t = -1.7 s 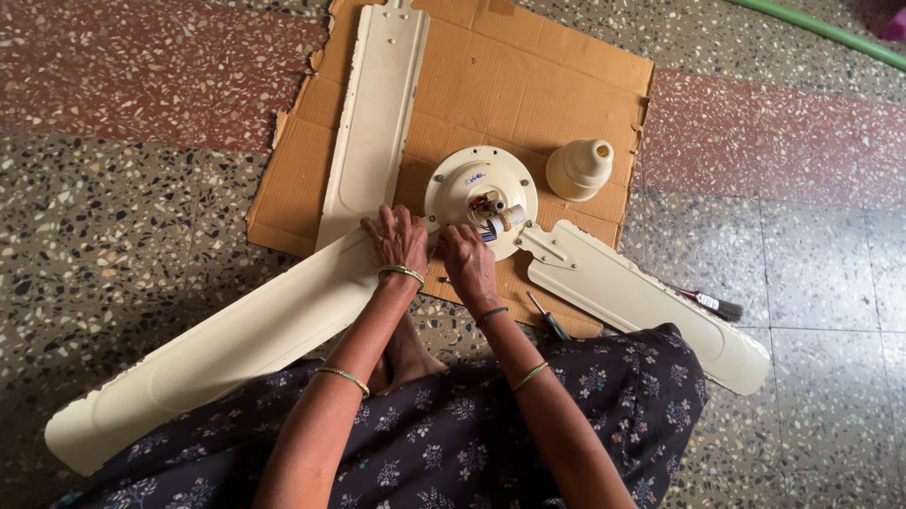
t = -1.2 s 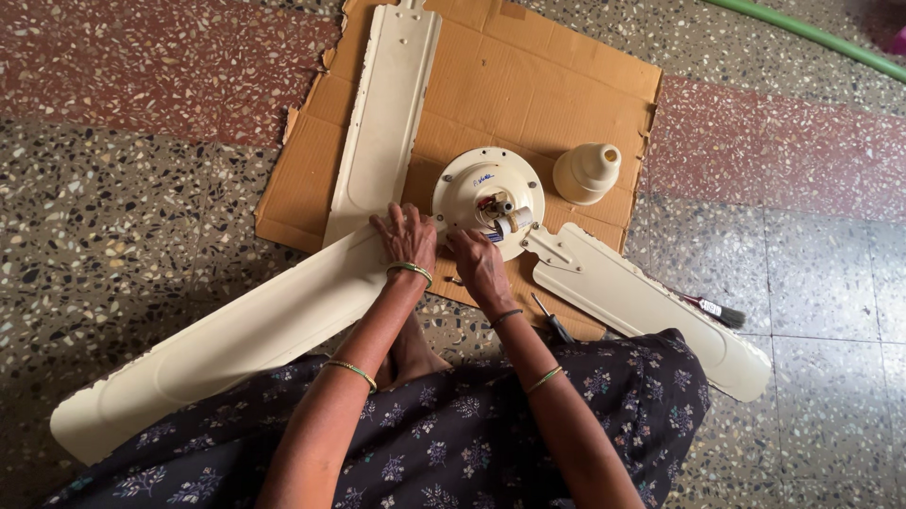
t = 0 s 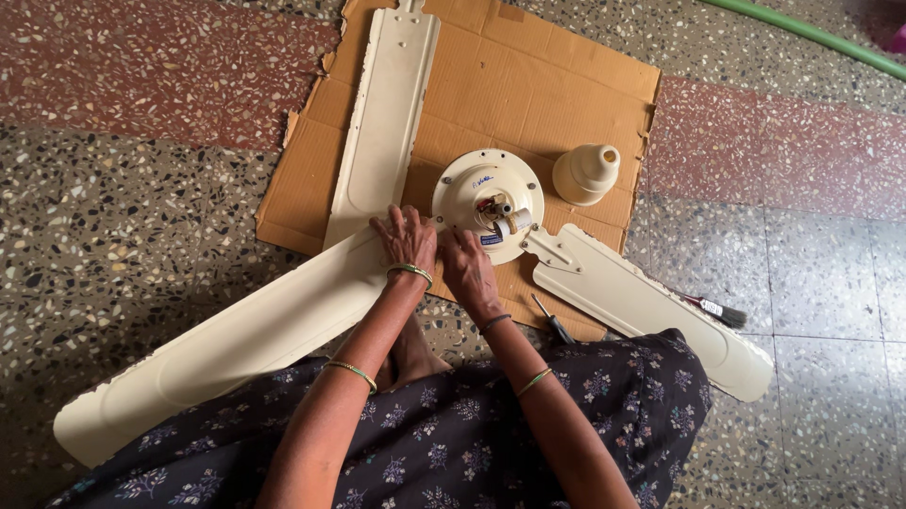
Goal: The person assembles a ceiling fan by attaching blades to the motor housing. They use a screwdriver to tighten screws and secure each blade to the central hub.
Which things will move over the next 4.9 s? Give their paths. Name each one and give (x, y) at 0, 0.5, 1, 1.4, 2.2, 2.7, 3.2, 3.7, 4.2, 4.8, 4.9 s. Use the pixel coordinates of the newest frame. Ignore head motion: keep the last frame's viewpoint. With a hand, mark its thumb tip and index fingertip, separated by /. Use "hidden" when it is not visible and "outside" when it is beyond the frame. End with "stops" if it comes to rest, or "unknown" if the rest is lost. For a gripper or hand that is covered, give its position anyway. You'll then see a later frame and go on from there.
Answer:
cream fan blade: (229, 346) (233, 349) (238, 345) (246, 338) (245, 332) (246, 336) (244, 336) (241, 341) stops
small metal screw: (447, 240) (451, 246) (448, 239) (474, 255) (485, 267) (483, 269) (480, 261) (450, 240) stops
left hand: (424, 237)/(421, 231) (424, 235)/(420, 224) (424, 240)/(422, 225) (430, 245)/(421, 227) (433, 254)/(417, 232) (435, 254)/(417, 230) (434, 253)/(418, 231) (417, 241)/(418, 231) stops
right hand: (445, 251)/(446, 235) (452, 245)/(451, 239) (455, 240)/(452, 236) (475, 262)/(475, 257) (485, 276)/(486, 269) (484, 278)/(484, 271) (481, 266)/(481, 260) (454, 246)/(451, 240) stops

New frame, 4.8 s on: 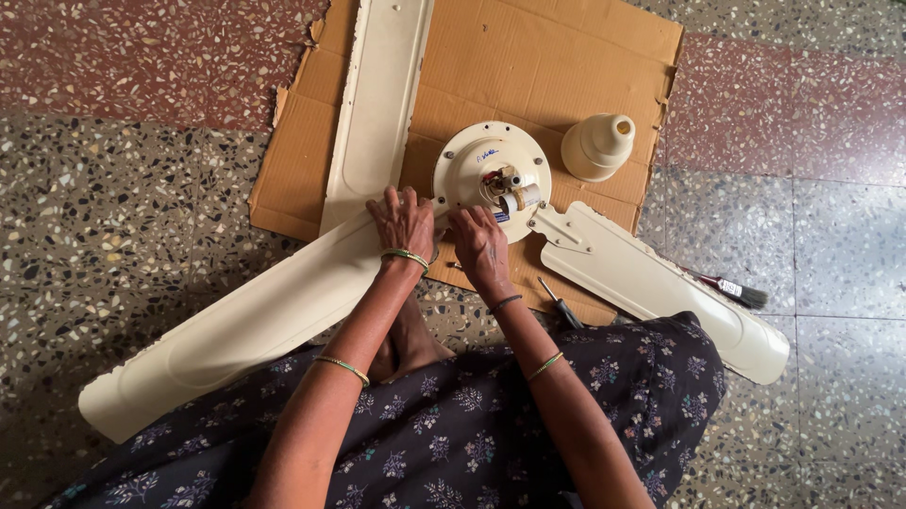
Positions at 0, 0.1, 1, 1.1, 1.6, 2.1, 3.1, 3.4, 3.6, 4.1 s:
small metal screw: (450, 221) (450, 220) (451, 221) (450, 221) (469, 236) (457, 222) stops
right hand: (453, 224)/(453, 218) (453, 223)/(452, 218) (452, 222)/(460, 217) (453, 226)/(455, 218) (468, 239)/(472, 233) (461, 226)/(460, 219) (455, 232)/(453, 222) (456, 232)/(458, 228) (456, 226)/(456, 219) (460, 225)/(458, 212)

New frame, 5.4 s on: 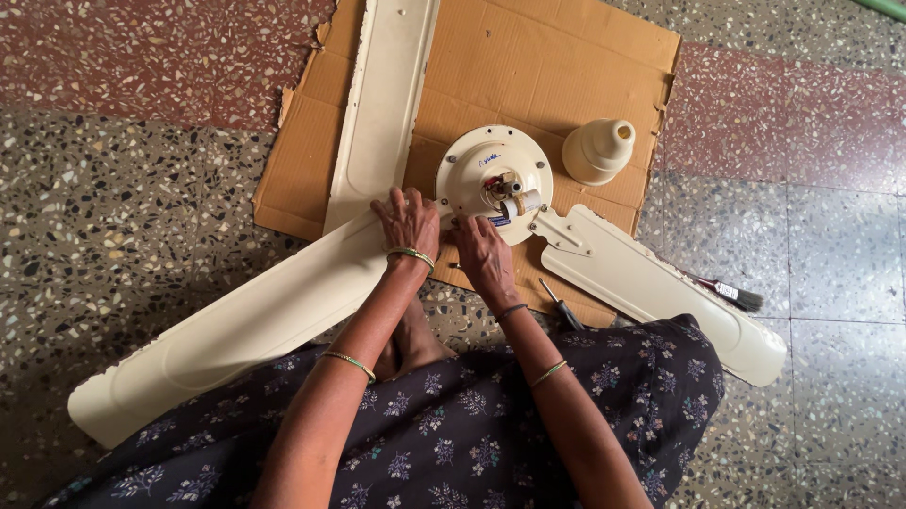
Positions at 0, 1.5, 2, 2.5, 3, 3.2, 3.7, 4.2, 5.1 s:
left hand: (426, 216)/(423, 211) (427, 217)/(424, 209) (429, 216)/(424, 209) (428, 220)/(425, 210) (425, 224)/(426, 211) (427, 222)/(426, 211) (430, 223)/(427, 211) (428, 222)/(425, 211) (444, 235)/(424, 209)
right hand: (458, 234)/(461, 218) (465, 230)/(456, 215) (450, 227)/(460, 222) (463, 231)/(468, 219) (469, 226)/(467, 218) (462, 225)/(463, 221) (458, 228)/(459, 223) (453, 228)/(461, 223) (487, 267)/(484, 260)

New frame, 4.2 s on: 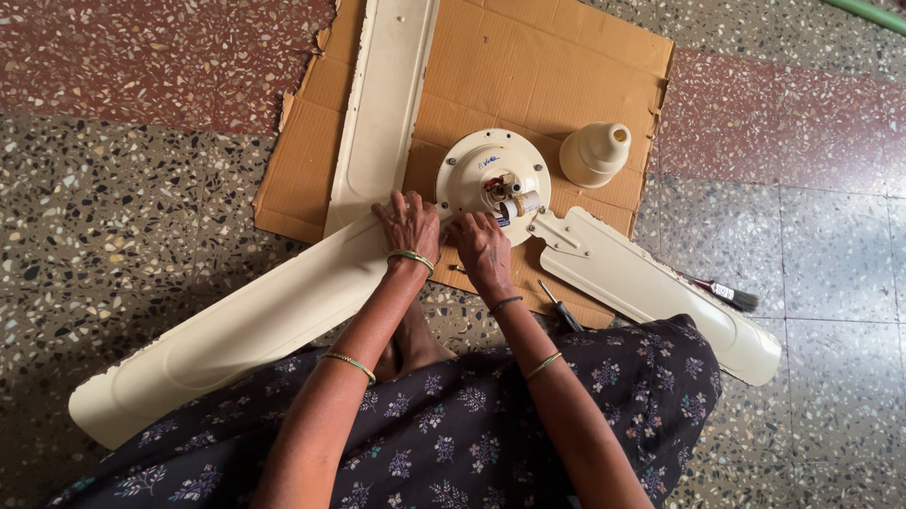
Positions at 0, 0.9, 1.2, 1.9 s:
small metal screw: hidden (462, 268) (467, 264) (479, 254)
left hand: (426, 224)/(423, 213) (443, 237)/(423, 211) stops
right hand: (451, 229)/(459, 224) (486, 267)/(483, 261) (468, 268)/(463, 263) (479, 258)/(477, 255)

